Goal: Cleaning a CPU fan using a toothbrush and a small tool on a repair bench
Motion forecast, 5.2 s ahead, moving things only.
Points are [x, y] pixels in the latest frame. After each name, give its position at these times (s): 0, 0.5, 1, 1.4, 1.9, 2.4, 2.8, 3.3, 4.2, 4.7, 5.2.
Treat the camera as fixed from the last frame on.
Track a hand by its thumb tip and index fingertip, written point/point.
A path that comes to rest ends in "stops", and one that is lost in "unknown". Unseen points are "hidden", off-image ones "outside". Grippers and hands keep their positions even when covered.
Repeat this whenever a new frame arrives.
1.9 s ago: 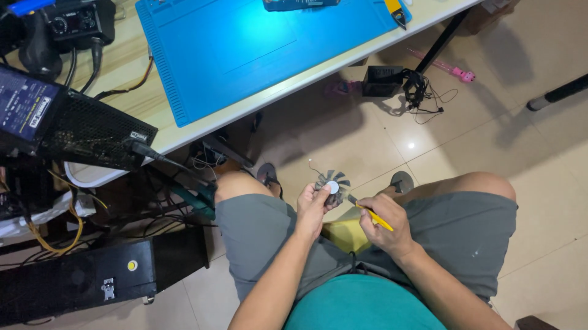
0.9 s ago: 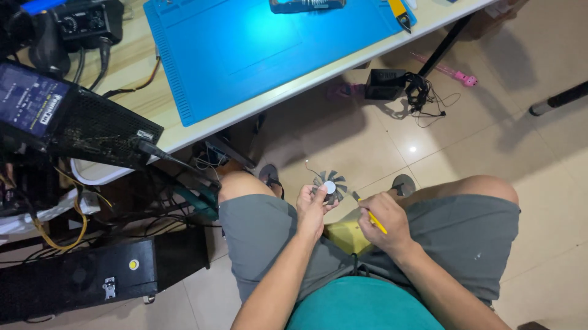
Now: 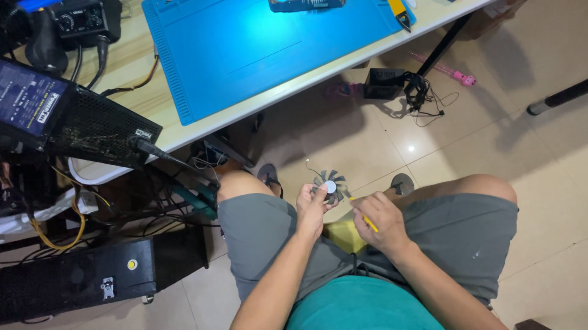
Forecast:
right hand: [355, 208]/[352, 206] [356, 210]/[354, 209] [356, 213]/[349, 211] [358, 207]/[352, 203] [352, 210]/[349, 209] [350, 211]/[349, 212] [350, 211]/[348, 211] [357, 210]/[352, 209] [353, 214]/[346, 209] [349, 214]/[343, 212] [348, 217]/[345, 215]

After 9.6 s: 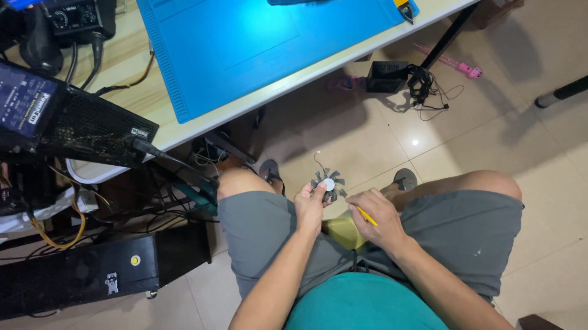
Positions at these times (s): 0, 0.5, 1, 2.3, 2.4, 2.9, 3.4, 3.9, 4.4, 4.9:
small yellow-handled brush: [359, 208] [356, 208] [356, 210] [364, 206] [366, 199] [365, 203] [368, 199] [376, 202] [363, 204] [368, 206]
right hand: [349, 205]/[346, 205] [351, 207]/[348, 207] [351, 207]/[345, 204] [356, 201]/[351, 198] [359, 197]/[355, 194] [361, 201]/[357, 197] [363, 198]/[358, 194] [364, 198]/[360, 195] [354, 200]/[349, 195] [357, 201]/[353, 199]

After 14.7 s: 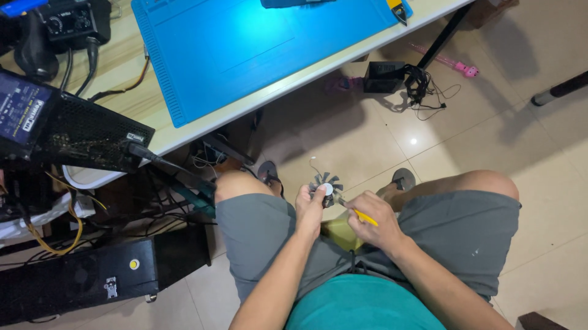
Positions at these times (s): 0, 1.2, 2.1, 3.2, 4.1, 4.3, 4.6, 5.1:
small yellow-handled brush: [356, 212] [364, 210] [362, 218] [360, 209] [359, 206] [369, 205] [360, 206] [362, 205]
right hand: [348, 210]/[345, 209] [352, 207]/[349, 207] [353, 213]/[349, 212] [351, 205]/[347, 202] [351, 205]/[348, 205] [360, 204]/[356, 203] [351, 202]/[346, 201] [353, 203]/[349, 203]

